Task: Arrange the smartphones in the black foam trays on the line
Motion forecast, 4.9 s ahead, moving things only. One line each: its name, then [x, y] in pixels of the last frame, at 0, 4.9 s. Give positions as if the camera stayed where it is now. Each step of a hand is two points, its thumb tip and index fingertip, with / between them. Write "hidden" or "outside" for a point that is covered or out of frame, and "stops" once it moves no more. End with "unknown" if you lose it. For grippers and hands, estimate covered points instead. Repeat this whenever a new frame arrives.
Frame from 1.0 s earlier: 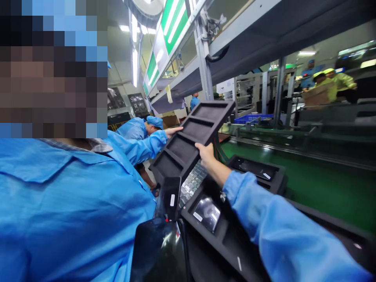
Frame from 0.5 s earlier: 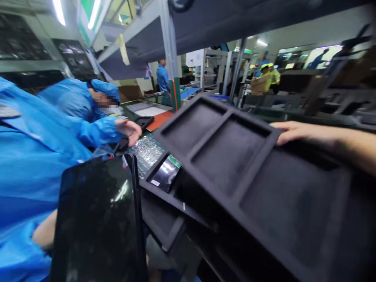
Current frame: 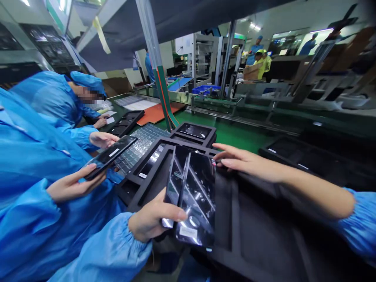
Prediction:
black foam tray: [247, 219] [236, 215]
black smartphone with bottom label: [197, 200] [186, 185]
black smartphone with bottom label: [175, 184] [219, 202]
right hand: [221, 162]/[211, 146] [267, 189]/[251, 177]

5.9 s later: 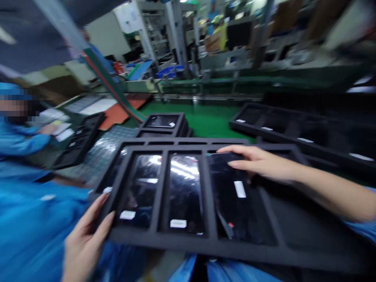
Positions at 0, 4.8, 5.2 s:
black foam tray: [209, 196] outside outside
black smartphone with bottom label: [140, 190] [258, 235] [254, 226]
black smartphone with bottom label: [186, 193] outside outside
black smartphone with side label: [235, 197] hidden outside
left hand: [113, 212]/[105, 195] [228, 256]/[214, 201] [213, 255]/[203, 213]

